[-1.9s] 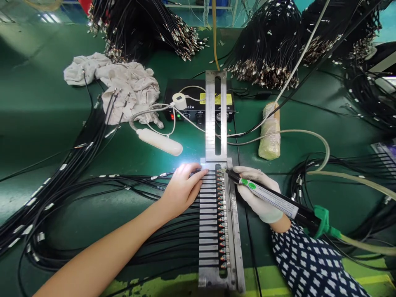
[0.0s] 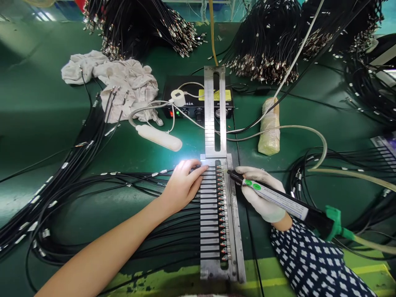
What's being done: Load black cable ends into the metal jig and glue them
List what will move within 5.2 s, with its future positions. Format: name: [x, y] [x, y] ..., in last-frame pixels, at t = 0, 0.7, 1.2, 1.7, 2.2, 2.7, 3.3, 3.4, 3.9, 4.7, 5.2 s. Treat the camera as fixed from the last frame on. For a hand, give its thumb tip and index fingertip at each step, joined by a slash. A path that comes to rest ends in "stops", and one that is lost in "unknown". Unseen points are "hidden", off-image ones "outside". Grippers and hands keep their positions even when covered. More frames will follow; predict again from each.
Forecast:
black glue syringe with green cap: [285, 202] [283, 207] [284, 208] [283, 207] [286, 212] [284, 215] [287, 217] [287, 217] [285, 215] [286, 223] [288, 225]
right hand: [242, 185]/[244, 180] [239, 190]/[240, 185] [239, 190]/[241, 186] [239, 190]/[240, 186] [241, 192]/[243, 185] [239, 196]/[241, 190] [240, 197]/[242, 193] [240, 197]/[242, 193] [239, 195]/[241, 191] [239, 202]/[242, 197] [241, 204]/[243, 199]

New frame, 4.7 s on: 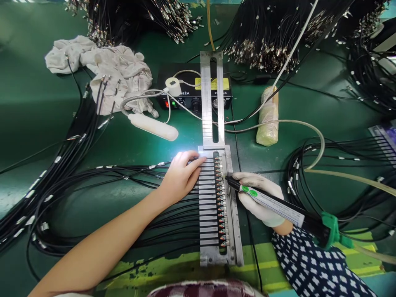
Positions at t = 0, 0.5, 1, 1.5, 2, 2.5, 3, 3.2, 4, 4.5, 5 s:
black glue syringe with green cap: [283, 210] [285, 212] [283, 209] [286, 219] [287, 219] [287, 218] [292, 231] [288, 230] [290, 229] [294, 235] [291, 236]
right hand: [238, 192]/[240, 186] [239, 193]/[241, 188] [238, 191]/[240, 186] [239, 199]/[241, 194] [240, 199]/[241, 194] [240, 198]/[242, 193] [242, 206]/[243, 200] [239, 207]/[240, 199] [240, 206]/[242, 201] [242, 208]/[244, 201] [240, 211]/[242, 204]

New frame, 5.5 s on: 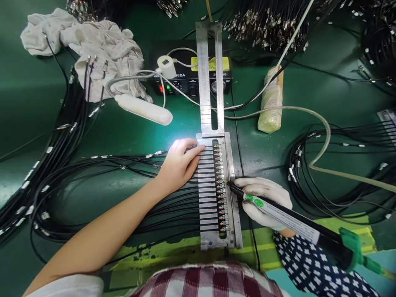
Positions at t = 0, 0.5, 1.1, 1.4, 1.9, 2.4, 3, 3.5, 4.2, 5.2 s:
black glue syringe with green cap: [294, 223] [293, 220] [296, 232] [294, 229] [296, 231] [295, 230] [300, 245] [296, 240] [297, 241] [298, 250]
right hand: [242, 200]/[242, 194] [241, 198]/[242, 191] [243, 207]/[244, 199] [242, 205]/[243, 197] [242, 207]/[244, 200] [242, 206]/[243, 198] [245, 214]/[246, 206] [242, 212]/[243, 204] [243, 213]/[244, 205] [244, 220]/[244, 211]

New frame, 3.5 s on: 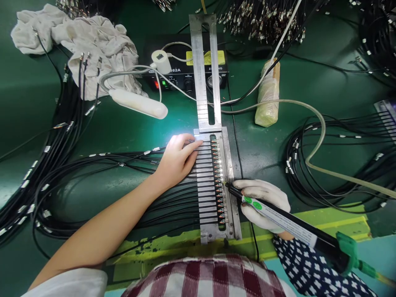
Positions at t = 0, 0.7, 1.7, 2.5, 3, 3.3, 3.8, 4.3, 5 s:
black glue syringe with green cap: [292, 227] [293, 228] [294, 237] [296, 237] [294, 234] [304, 249] [297, 245] [299, 247] [305, 258]
right hand: [240, 204]/[241, 196] [241, 205]/[241, 196] [242, 211]/[242, 202] [244, 212]/[243, 204] [242, 210]/[243, 201] [246, 215]/[248, 209] [244, 216]/[244, 208] [245, 218]/[246, 212] [246, 224]/[248, 215]

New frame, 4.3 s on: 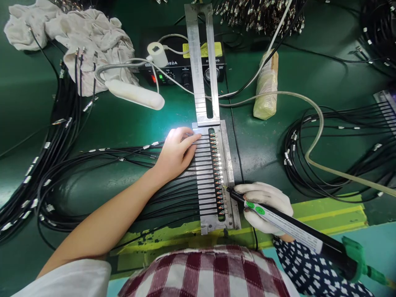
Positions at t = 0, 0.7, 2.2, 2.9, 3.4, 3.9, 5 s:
black glue syringe with green cap: [296, 232] [302, 242] [297, 236] [307, 252] [298, 246] [301, 248] [301, 248]
right hand: [243, 208]/[245, 201] [245, 213]/[247, 204] [243, 212]/[245, 204] [249, 221]/[249, 213] [244, 218]/[246, 211] stops

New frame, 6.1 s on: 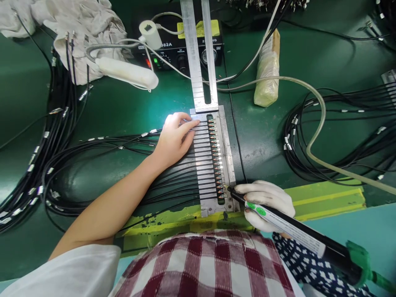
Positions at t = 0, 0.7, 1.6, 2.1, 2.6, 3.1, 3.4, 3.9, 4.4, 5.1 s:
black glue syringe with green cap: [298, 235] [297, 230] [303, 245] [297, 242] [300, 243] [299, 242] [300, 242] [297, 238] [302, 250] [302, 250]
right hand: [243, 207]/[245, 201] [243, 205]/[245, 198] [248, 213]/[250, 209] [246, 210]/[246, 206] [246, 212]/[247, 208] [246, 213]/[247, 208] [246, 214]/[247, 208] [245, 209]/[245, 204] [247, 218]/[248, 213] [248, 220]/[247, 215]

